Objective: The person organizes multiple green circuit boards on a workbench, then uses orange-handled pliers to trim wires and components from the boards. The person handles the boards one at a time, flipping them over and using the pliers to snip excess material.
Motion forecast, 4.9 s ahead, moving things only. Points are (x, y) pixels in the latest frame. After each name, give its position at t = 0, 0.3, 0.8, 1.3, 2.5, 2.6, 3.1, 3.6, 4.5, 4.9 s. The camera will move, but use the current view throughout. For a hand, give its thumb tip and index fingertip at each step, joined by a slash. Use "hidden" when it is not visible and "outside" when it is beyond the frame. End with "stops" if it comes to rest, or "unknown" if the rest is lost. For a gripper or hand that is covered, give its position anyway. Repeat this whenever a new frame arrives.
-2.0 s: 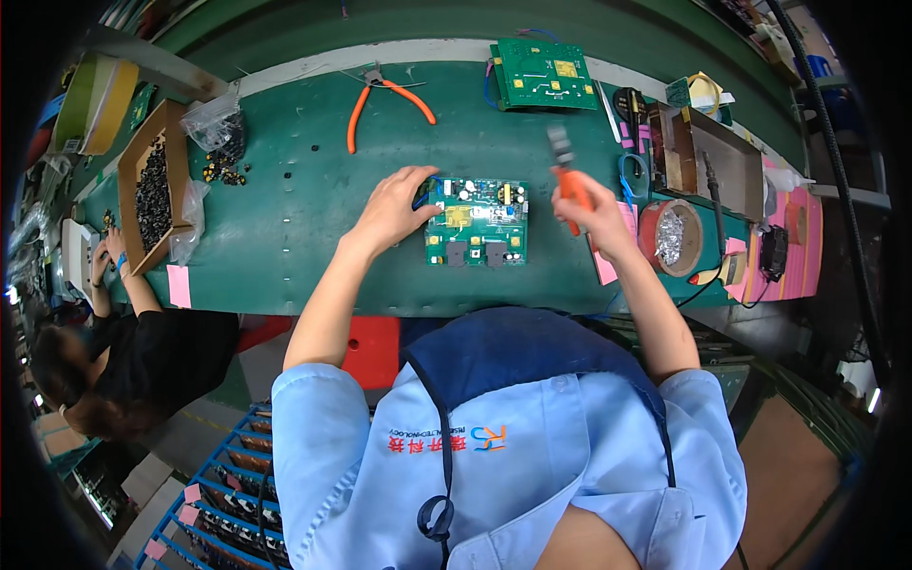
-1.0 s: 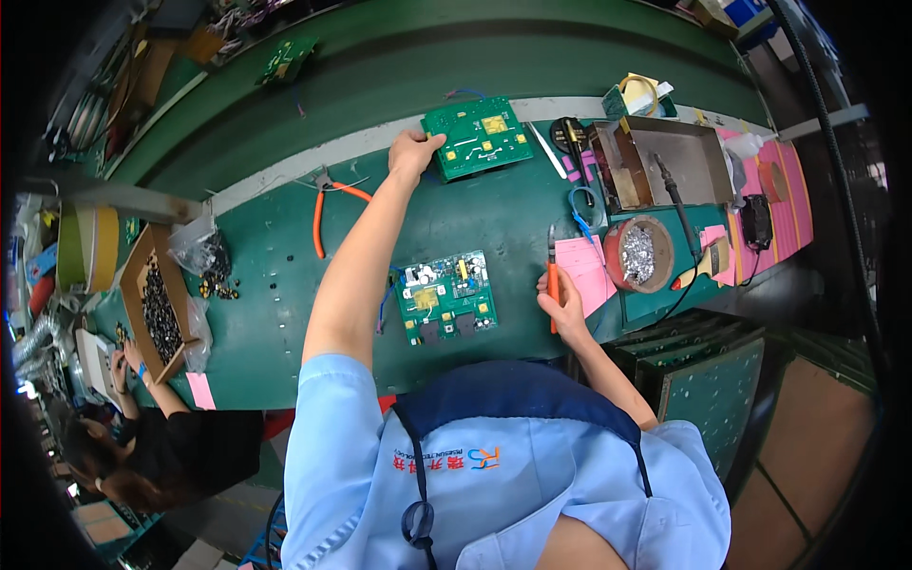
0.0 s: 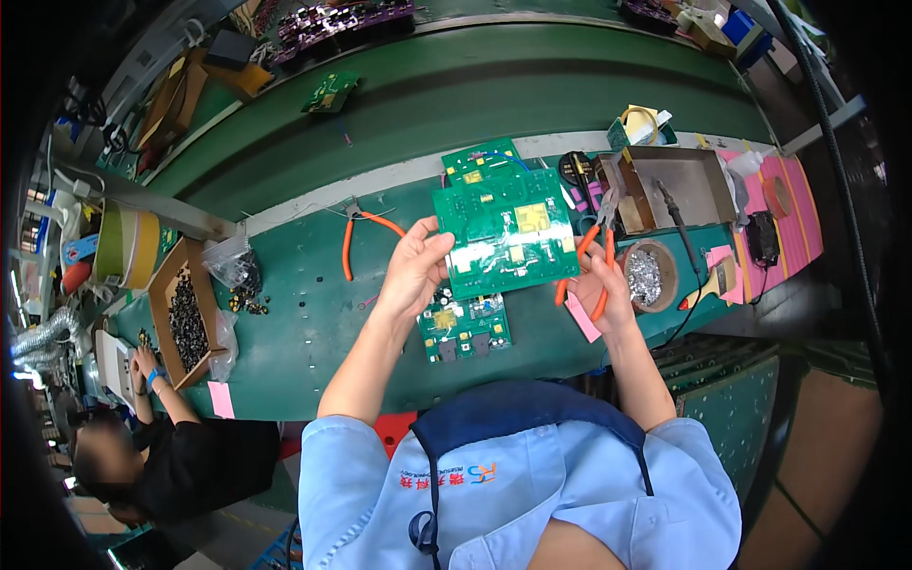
orange-handled cutting pliers: (598, 239) (572, 243) (562, 249) (561, 253) (558, 269) (563, 262) (521, 272) (523, 271) (598, 248) (532, 266)
green circuit board with wires: (506, 232) (491, 263) (490, 273) (491, 274) (479, 315) (479, 312) (500, 304) (508, 303) (489, 290) (470, 322)
left hand: (450, 233)/(452, 218) (438, 255)/(443, 243) (459, 294)/(447, 260) (456, 299)/(445, 267) (412, 259)/(456, 265) (416, 269)/(453, 272) (456, 305)/(482, 295) (460, 300)/(484, 297) (428, 299)/(458, 286) (462, 375)/(476, 358)
right hand: (592, 262)/(575, 238) (558, 274)/(543, 243) (557, 276)/(535, 249) (558, 284)/(533, 254) (561, 311)/(528, 276) (558, 296)/(543, 263) (553, 290)/(544, 248) (547, 287)/(539, 257) (595, 261)/(573, 251) (516, 299)/(509, 271)

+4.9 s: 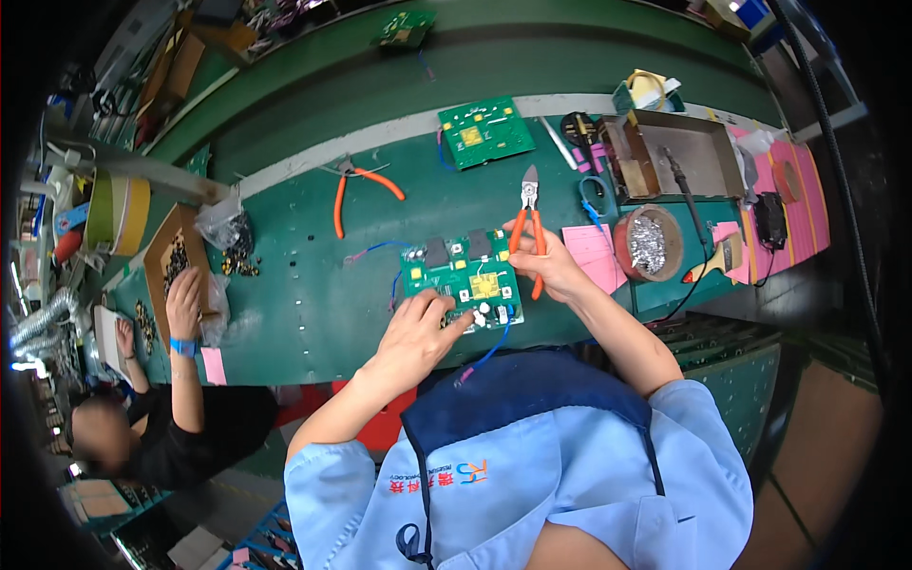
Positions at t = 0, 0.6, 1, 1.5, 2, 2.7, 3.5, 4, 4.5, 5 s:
orange-handled cutting pliers: (529, 224) (552, 217) (566, 222) (517, 254) (518, 265) (522, 234) (542, 230) (540, 225) (556, 204) (556, 206)
green circuit board with wires: (406, 28) (406, 28) (406, 28) (406, 28) outside (420, 7) (469, 198) (445, 178) (429, 200) (435, 214)
left hand: (452, 336)/(467, 318) (411, 293)/(408, 264) (391, 121)/(389, 122) (403, 54)/(405, 62) (422, 37)/(422, 36) (352, 114)/(363, 97) (395, 210)/(390, 186) (401, 219)/(397, 188) (390, 240)/(397, 208) (393, 249)/(399, 214)
right hand: (511, 258)/(505, 229) (539, 234)/(546, 210) (546, 232)/(553, 214) (515, 262)/(526, 236) (515, 272)/(525, 245) (518, 248)/(530, 225) (531, 273)/(537, 223) (538, 261)/(545, 213) (546, 238)/(541, 209) (546, 239)/(540, 211)

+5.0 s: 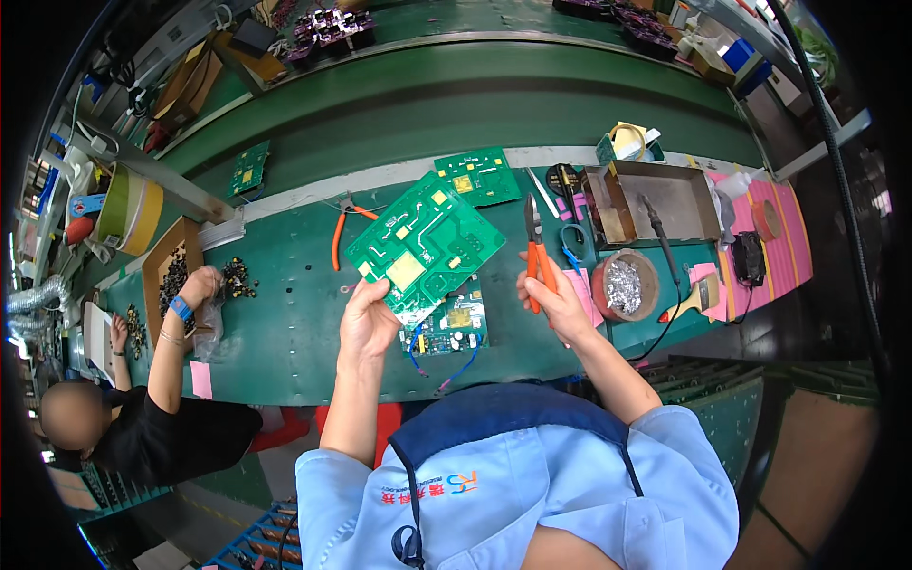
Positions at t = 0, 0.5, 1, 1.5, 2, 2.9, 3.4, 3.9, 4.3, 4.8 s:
orange-handled cutting pliers: (536, 249) (533, 235) (525, 249) (512, 251) (509, 246) (517, 265) (497, 303) (540, 279) stops
green circuit board with wires: (426, 248) (437, 270) (430, 283) (418, 292) (435, 285) (447, 300) (443, 320) stops
green circuit board with wires: (477, 178) (477, 178) (477, 178) (477, 178) (477, 178) (477, 178) (477, 178) (477, 178) (480, 179) (426, 160)
left hand: (386, 281)/(393, 251) (393, 298)/(403, 265) (338, 245)/(404, 254) (359, 253)/(390, 262) (421, 354)/(429, 324) (402, 312)/(413, 296) (397, 326)/(387, 300) (427, 184)/(417, 179) (461, 181)/(462, 181) (395, 176)/(404, 168)
right hand: (525, 280)/(521, 254) (517, 265)/(504, 245) (506, 284)/(497, 260) (494, 285)/(483, 265) (492, 282)/(479, 257) (497, 301)/(494, 273) (495, 326)/(496, 301) (525, 295)/(523, 282) stops

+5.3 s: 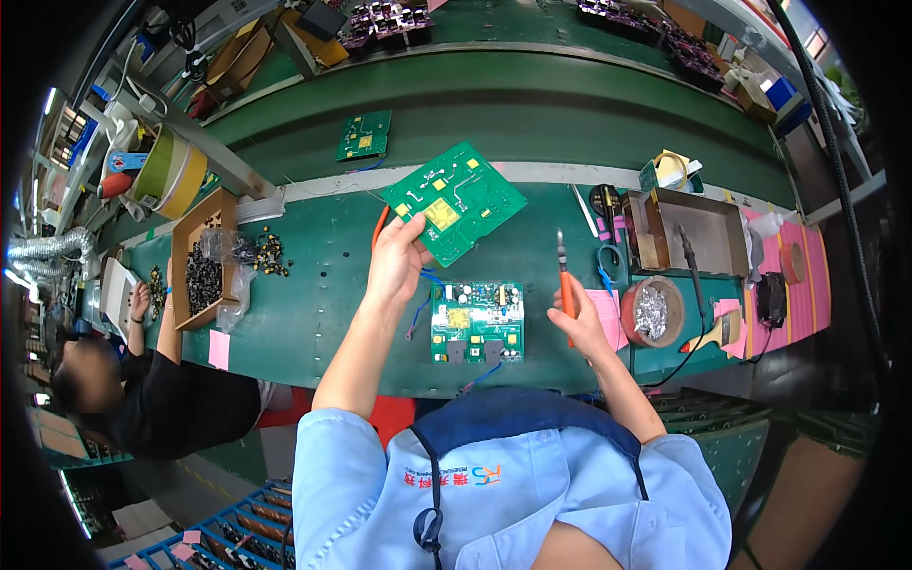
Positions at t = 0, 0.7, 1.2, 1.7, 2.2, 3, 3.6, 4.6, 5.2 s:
orange-handled cutting pliers: (566, 285) (519, 286) (518, 294) (518, 290) (516, 298) (576, 277) (573, 277) (569, 284) (564, 284)
green circuit board with wires: (453, 202) (457, 224) (458, 226) (462, 229) (462, 230) (463, 237) (456, 238) (450, 241) (444, 236)
left hand: (419, 214)/(432, 204) (434, 256)/(442, 236) (437, 262)/(444, 242) (440, 262)/(450, 246) (440, 269)/(447, 250) (413, 268)/(422, 242) stops
right hand: (548, 311)/(560, 277) (538, 316)/(545, 271) (543, 319)/(539, 282) (532, 322)/(538, 277) (539, 326)/(532, 288) (572, 292)/(554, 277) (569, 296)/(553, 279) (566, 300)/(551, 286) (562, 301)/(547, 287)

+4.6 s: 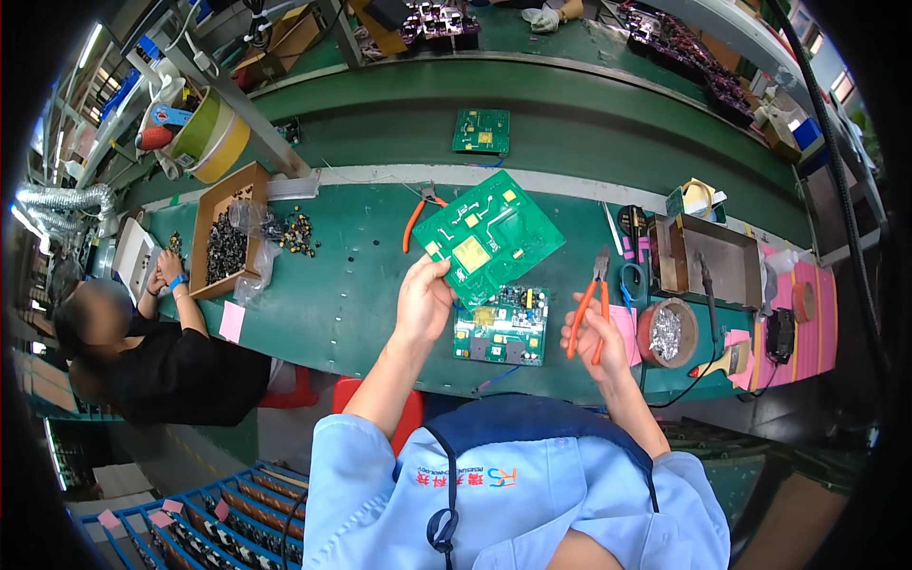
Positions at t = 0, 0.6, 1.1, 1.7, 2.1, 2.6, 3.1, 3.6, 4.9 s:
orange-handled cutting pliers: (594, 295) (590, 295) (594, 283) (597, 276) (596, 278) (587, 284) (560, 309) (590, 309) (601, 299)
green circuit board with wires: (489, 238) (482, 233) (494, 239) (521, 293) (521, 296) (513, 304) (502, 326) stops
green circuit board with wires: (482, 131) (482, 131) (482, 131) (482, 131) (482, 131) (482, 131) (482, 131) (482, 131) (581, 135)
left hand: (444, 259)/(458, 236) (446, 260)/(454, 238) (457, 278)/(464, 271) (447, 283)/(450, 270) (446, 269)/(466, 273) (452, 286)/(462, 281) (452, 306)/(456, 303) (499, 177)/(494, 174) (486, 132)/(496, 123)
right hand: (590, 310)/(577, 296) (586, 311)/(573, 296) (590, 297)/(574, 283) (574, 301)/(572, 272) (569, 305)/(569, 276) (559, 312)/(562, 284) (550, 338)/(554, 315) (576, 319)/(580, 304) (587, 305)/(586, 296)

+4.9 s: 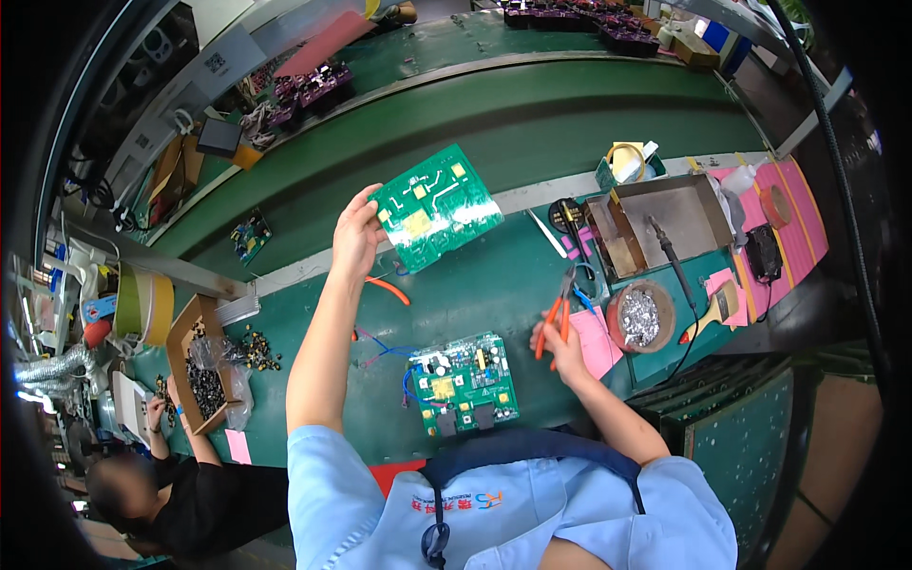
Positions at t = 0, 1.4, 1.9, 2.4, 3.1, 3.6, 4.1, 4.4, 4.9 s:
orange-handled cutting pliers: (559, 311) (544, 286) (539, 285) (542, 285) (540, 288) (542, 289) (545, 293) (547, 291) (552, 295)
green circuit board with wires: (435, 208) (452, 337) (446, 338) (457, 335) (457, 345) (453, 352) (452, 357) (460, 356) (461, 387)
left hand: (374, 202)/(382, 185) (407, 279)/(434, 279) (419, 281)/(440, 284) (417, 287)/(436, 286) (419, 298)/(437, 291) (422, 303)/(441, 298) (426, 309)/(442, 301) (423, 312)/(441, 300) (394, 300)/(437, 310)
right hand: (545, 324)/(543, 313) (528, 320)/(514, 295) (527, 313)/(511, 298) (538, 307)/(515, 296) (531, 318)/(513, 299) (532, 320)/(513, 302) (535, 327)/(515, 303) (533, 335)/(516, 301) (545, 341)/(522, 307)

